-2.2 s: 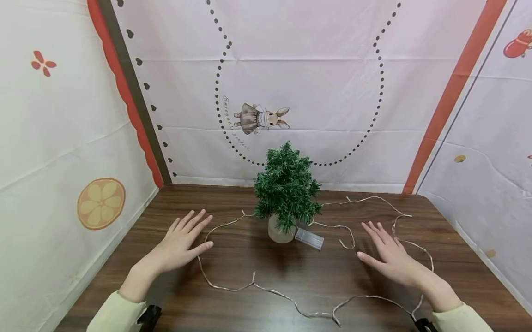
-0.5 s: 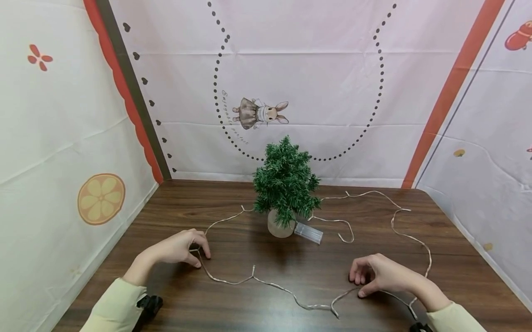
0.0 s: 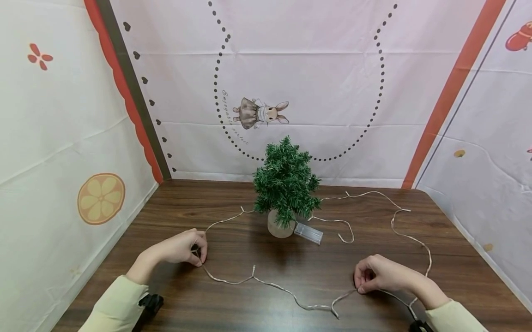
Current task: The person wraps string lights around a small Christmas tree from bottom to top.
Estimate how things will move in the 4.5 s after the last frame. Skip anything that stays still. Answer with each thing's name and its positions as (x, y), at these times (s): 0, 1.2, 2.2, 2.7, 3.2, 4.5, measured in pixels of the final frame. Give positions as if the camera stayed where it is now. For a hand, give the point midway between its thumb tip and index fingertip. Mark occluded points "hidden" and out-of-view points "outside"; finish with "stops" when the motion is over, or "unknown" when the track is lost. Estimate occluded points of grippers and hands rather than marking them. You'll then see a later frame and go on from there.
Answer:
white string lights: (294, 297) (325, 243) (334, 227) (342, 228) (342, 218) (343, 222)
left hand: (197, 266) (203, 235) (204, 207) (208, 194) (209, 193) (250, 187)
right hand: (357, 292) (411, 246) (431, 228) (447, 231) unknown

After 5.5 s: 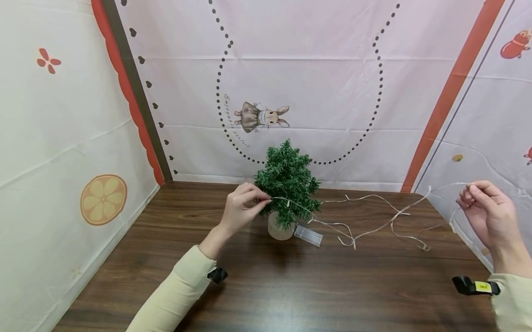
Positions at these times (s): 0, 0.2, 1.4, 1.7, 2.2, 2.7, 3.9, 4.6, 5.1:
white string lights: (353, 239) (353, 239) (355, 239) (355, 238) (355, 237) (369, 230) (390, 203) (370, 195) (358, 194)
left hand: (266, 201) (268, 203) (276, 203) (302, 201) (349, 199) (371, 196) (406, 189) (381, 172) (364, 158)
right hand: (469, 191) (468, 191) (468, 188) (466, 185) (462, 183) (455, 180) (428, 180) (430, 187) (433, 193)

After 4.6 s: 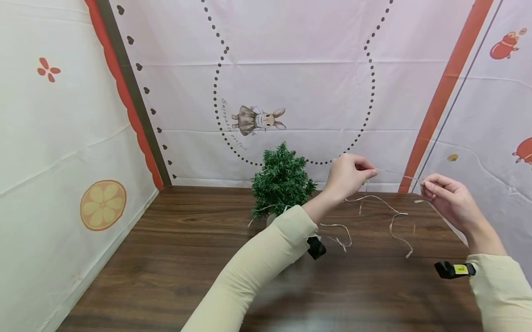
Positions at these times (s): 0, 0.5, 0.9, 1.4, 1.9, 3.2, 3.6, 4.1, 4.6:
white string lights: (366, 196) (353, 195) (350, 190) (337, 189) (323, 194) (315, 203) stops
left hand: (375, 172) (358, 159) (348, 148) (329, 134) (312, 127) (264, 124) (258, 128) (247, 136) (237, 140)
right hand: (423, 187) (427, 192) (440, 193) (439, 187) (421, 172) (408, 152) (402, 141) (381, 130) (369, 129)

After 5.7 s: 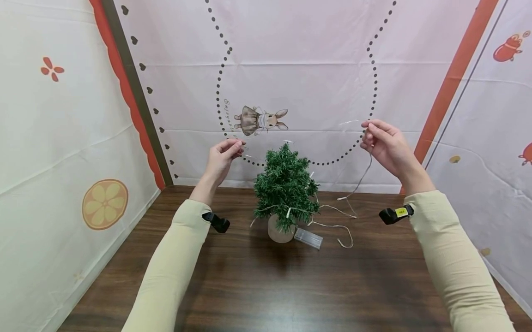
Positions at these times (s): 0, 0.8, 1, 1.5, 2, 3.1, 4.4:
left hand: (237, 143) (225, 146) (225, 151) (224, 163) (231, 185) (250, 194) (330, 145)
right hand: (364, 126) (363, 137) (364, 143) (365, 163) (363, 185) (398, 178) (387, 164)

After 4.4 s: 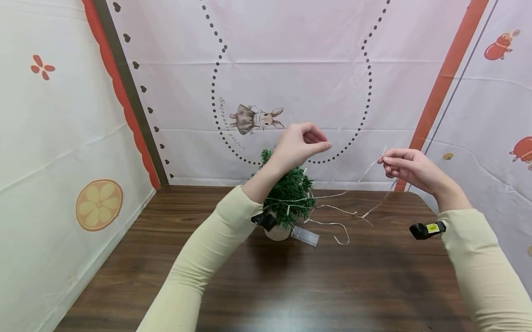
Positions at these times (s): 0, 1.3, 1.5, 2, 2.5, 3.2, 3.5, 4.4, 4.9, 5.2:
white string lights: (316, 197) (332, 203) (332, 203) (319, 194) (309, 192) (303, 192) stops
left hand: (325, 143) (360, 168) (357, 166) (344, 145) (317, 126) (301, 130) (299, 132) (286, 134) (276, 139) (269, 138)
right hand: (382, 161) (370, 167) (371, 168) (382, 165) (401, 168) (412, 159) (412, 148) (382, 129) (374, 129) (372, 130)

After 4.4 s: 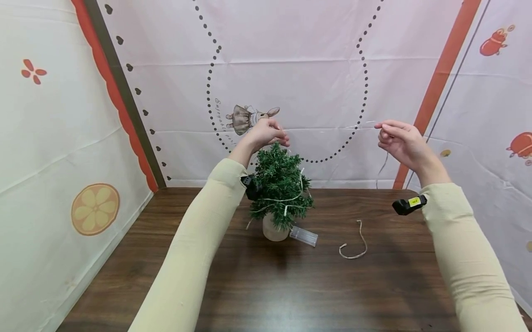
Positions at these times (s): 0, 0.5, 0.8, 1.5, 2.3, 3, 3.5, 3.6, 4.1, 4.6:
left hand: (283, 134) (272, 139) (266, 139) (253, 137) (248, 138) (236, 139) (225, 139) (224, 141) (222, 147) (219, 162)
right hand: (378, 128) (370, 128) (368, 129) (361, 131) (353, 129) (351, 126) (350, 132) (351, 133) (351, 143) (346, 164)

